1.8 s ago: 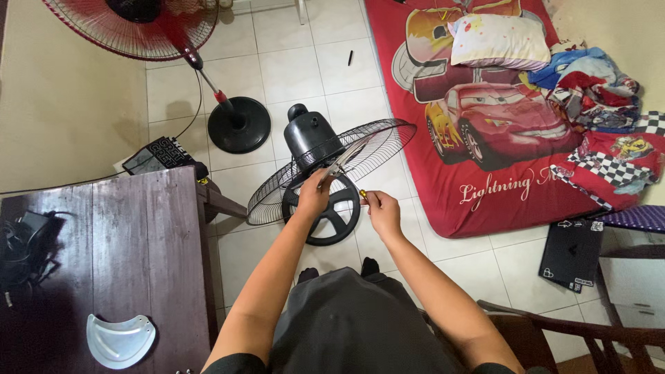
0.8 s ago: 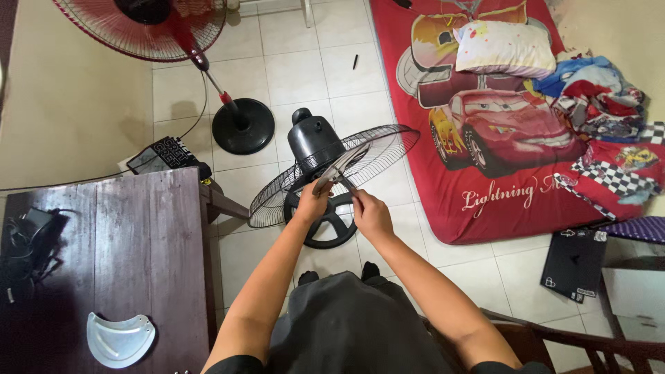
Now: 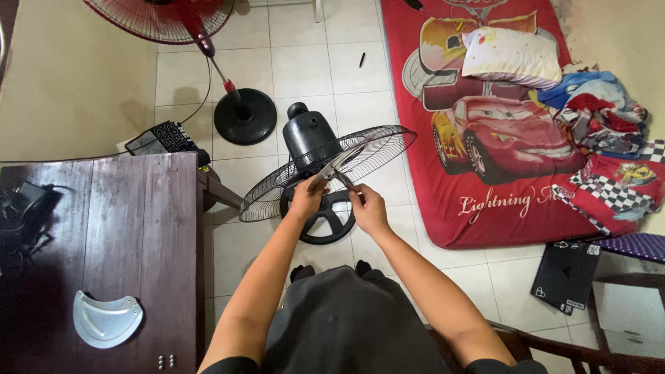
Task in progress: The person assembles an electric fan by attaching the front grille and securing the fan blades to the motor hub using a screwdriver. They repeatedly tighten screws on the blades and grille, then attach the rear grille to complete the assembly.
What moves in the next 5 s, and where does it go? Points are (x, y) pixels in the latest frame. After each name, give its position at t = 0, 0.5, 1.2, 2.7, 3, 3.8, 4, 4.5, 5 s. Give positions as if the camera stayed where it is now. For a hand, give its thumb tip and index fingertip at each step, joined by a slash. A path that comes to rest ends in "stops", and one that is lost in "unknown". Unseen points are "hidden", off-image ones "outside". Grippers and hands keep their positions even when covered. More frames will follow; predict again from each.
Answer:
screwdriver with yellow and black handle: (352, 188) (361, 200) (367, 192) (138, 323) (118, 304) (124, 287) (124, 289) (124, 324) (148, 329)
crescent-shaped metal fan blade: (338, 164) (335, 171) (301, 206) (190, 284) stops
crescent-shaped metal fan blade: (106, 321) (106, 321) (106, 321) (106, 321) (106, 321) (112, 320) (107, 323) outside outside
left hand: (326, 181)/(328, 181) (327, 182)/(325, 177) (298, 205)/(296, 200) (147, 364)/(148, 362) (153, 334)/(149, 336) (142, 332)/(149, 335) (143, 332)/(152, 337) outside/(139, 361) outside
right hand: (351, 193)/(349, 190) (359, 205)/(357, 193) (370, 199)/(370, 189) (136, 334)/(142, 324) (122, 312)/(127, 302) (136, 299)/(139, 289) (134, 301)/(139, 293) (120, 334)/(127, 331) (159, 333)/(153, 334)

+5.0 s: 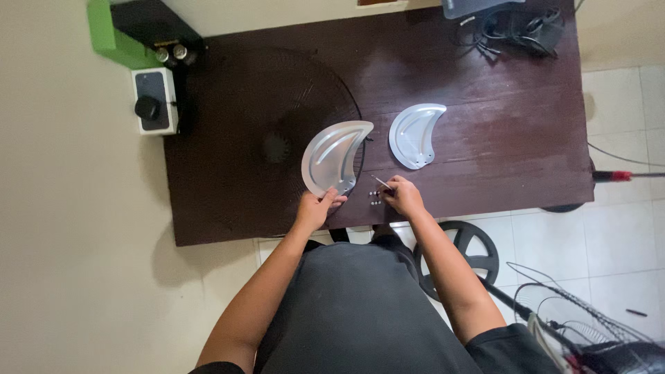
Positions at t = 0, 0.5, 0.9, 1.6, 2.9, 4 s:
screwdriver with yellow and black handle: (387, 186) (419, 215) (447, 315) outside outside outside
crescent-shaped metal fan blade: (331, 158) (377, 169) (448, 252) outside outside outside
left hand: (334, 189)/(339, 190) (367, 203)/(371, 204) (420, 279)/(425, 279) outside outside outside
right hand: (382, 196)/(381, 190) (398, 214)/(402, 214) (425, 296)/(429, 295) outside outside outside

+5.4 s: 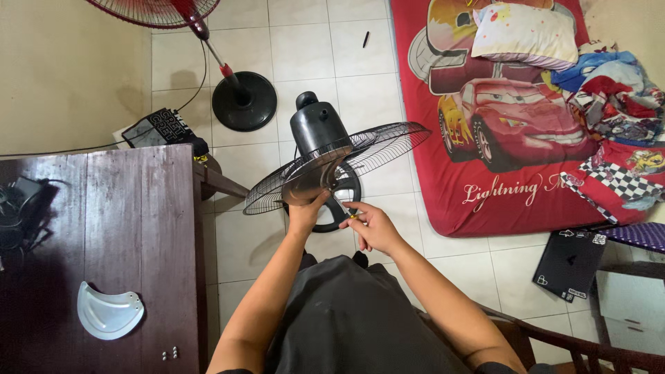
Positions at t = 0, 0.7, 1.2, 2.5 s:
crescent-shaped metal fan blade: (313, 179) (313, 181) (302, 192) (328, 201)
left hand: (328, 193)/(325, 189) (323, 198)/(323, 196) (319, 209)/(315, 204) (326, 199)/(327, 189)

